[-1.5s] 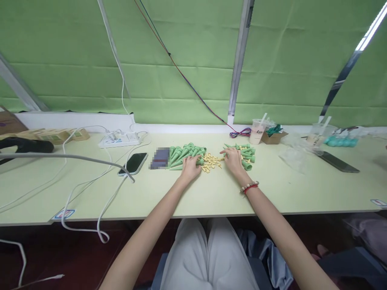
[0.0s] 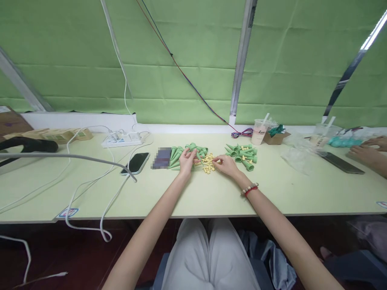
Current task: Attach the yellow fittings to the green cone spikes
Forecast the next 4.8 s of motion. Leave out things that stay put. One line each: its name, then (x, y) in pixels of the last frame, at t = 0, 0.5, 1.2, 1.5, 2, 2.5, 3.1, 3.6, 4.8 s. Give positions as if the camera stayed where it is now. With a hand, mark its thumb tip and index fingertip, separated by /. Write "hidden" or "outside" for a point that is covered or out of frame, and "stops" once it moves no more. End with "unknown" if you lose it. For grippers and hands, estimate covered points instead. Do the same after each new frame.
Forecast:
green cone spike: (192, 150) (192, 150) (190, 146) (187, 145) (190, 147) (193, 148) (197, 154) (204, 155) (206, 156)
small yellow fitting: hidden hidden hidden hidden hidden (201, 165) (213, 154) (214, 152) (211, 157)
left hand: (197, 148)/(191, 147) (203, 155)/(197, 152) (196, 148)/(191, 149) (193, 146)/(187, 149) (200, 150)/(191, 149) (201, 150)/(193, 151) (204, 150)/(203, 151) (212, 158)/(210, 155) (211, 161)/(209, 160)
right hand: (214, 162)/(212, 163) (208, 169)/(207, 165) (207, 168)/(205, 157) (198, 178)/(195, 166) (200, 175)/(197, 168) (201, 169)/(198, 170) (214, 149)/(212, 152) (213, 151)/(212, 150) (211, 156)/(211, 157)

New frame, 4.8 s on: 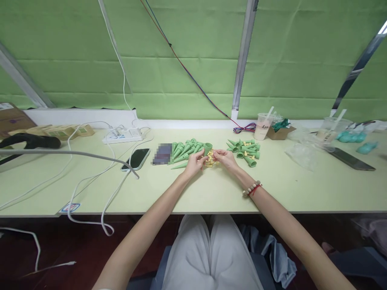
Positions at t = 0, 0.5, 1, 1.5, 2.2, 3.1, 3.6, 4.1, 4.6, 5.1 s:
right hand: (211, 152)/(211, 153) (213, 152)/(212, 155) (211, 145)/(215, 158) (213, 152)/(215, 158) (210, 152)/(212, 154) (212, 145)/(215, 158) (212, 152)/(211, 151) (212, 143)/(215, 157) (213, 152)/(216, 157) (213, 146)/(218, 158)

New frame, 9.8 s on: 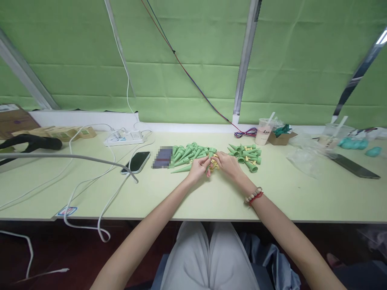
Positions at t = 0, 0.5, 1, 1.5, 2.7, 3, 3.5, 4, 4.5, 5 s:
green cone spike: (211, 156) (212, 153) (210, 157) (210, 153) (202, 154) (202, 154) (203, 153) (204, 151) (207, 154) (202, 152)
small yellow fitting: (215, 156) (216, 155) (215, 154) (213, 156) (206, 150) (206, 151) (208, 152) (210, 153) (213, 156) (206, 150)
left hand: (215, 159)/(214, 164) (214, 157)/(215, 156) (213, 157)/(212, 166) (212, 158)/(210, 152) (207, 155)/(202, 156) (208, 157)/(204, 158) (209, 157)/(208, 155) (210, 157)/(208, 155) (213, 160)/(209, 161) (208, 154)/(206, 156)
right hand: (213, 157)/(216, 160) (216, 147)/(217, 163) (215, 154)/(215, 155) (216, 149)/(215, 163) (216, 164)/(214, 162) (219, 150)/(216, 150) (216, 151)/(214, 149) (213, 153)/(211, 152) (211, 156)/(211, 156) (215, 153)/(215, 150)

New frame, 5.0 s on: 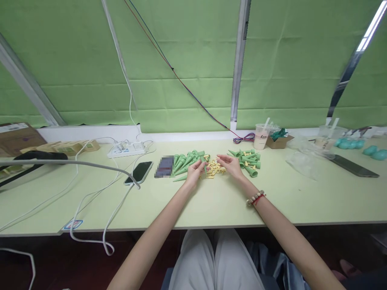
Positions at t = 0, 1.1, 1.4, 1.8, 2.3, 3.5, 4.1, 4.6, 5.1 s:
green cone spike: (203, 160) (209, 160) (205, 159) (210, 160) (208, 162) (213, 168) (215, 167) (209, 166) (208, 165)
small yellow fitting: (207, 157) (215, 162) (211, 160) (216, 162) (213, 163) (217, 169) (221, 174) (212, 167) (212, 163)
left hand: (209, 161)/(208, 163) (213, 166)/(210, 163) (211, 164)/(210, 162) (213, 166)/(211, 162) (212, 167)/(212, 164) (213, 173)/(216, 173) (212, 173)/(214, 167) (210, 170)/(214, 170) (209, 168)/(212, 172)
right hand: (216, 159)/(215, 157) (217, 155)/(215, 167) (214, 159)/(213, 157) (216, 155)/(214, 166) (214, 159)/(215, 166) (216, 170)/(220, 168) (219, 172)/(225, 174) (213, 165)/(217, 174) (212, 160)/(216, 170)

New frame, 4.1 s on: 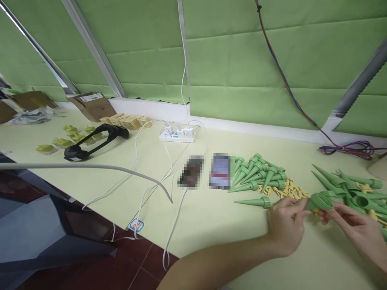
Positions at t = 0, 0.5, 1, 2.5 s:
green cone spike: (317, 202) (304, 196) (304, 195) (306, 191)
small yellow fitting: (320, 213) (316, 205) (320, 200) (319, 198)
left hand: (309, 211)/(313, 200) (307, 207)/(311, 206) (311, 206)/(307, 208) (307, 200)/(306, 204)
right hand: (319, 210)/(325, 214) (326, 208)/(322, 217) (328, 199)/(323, 213) (323, 201)/(326, 216)

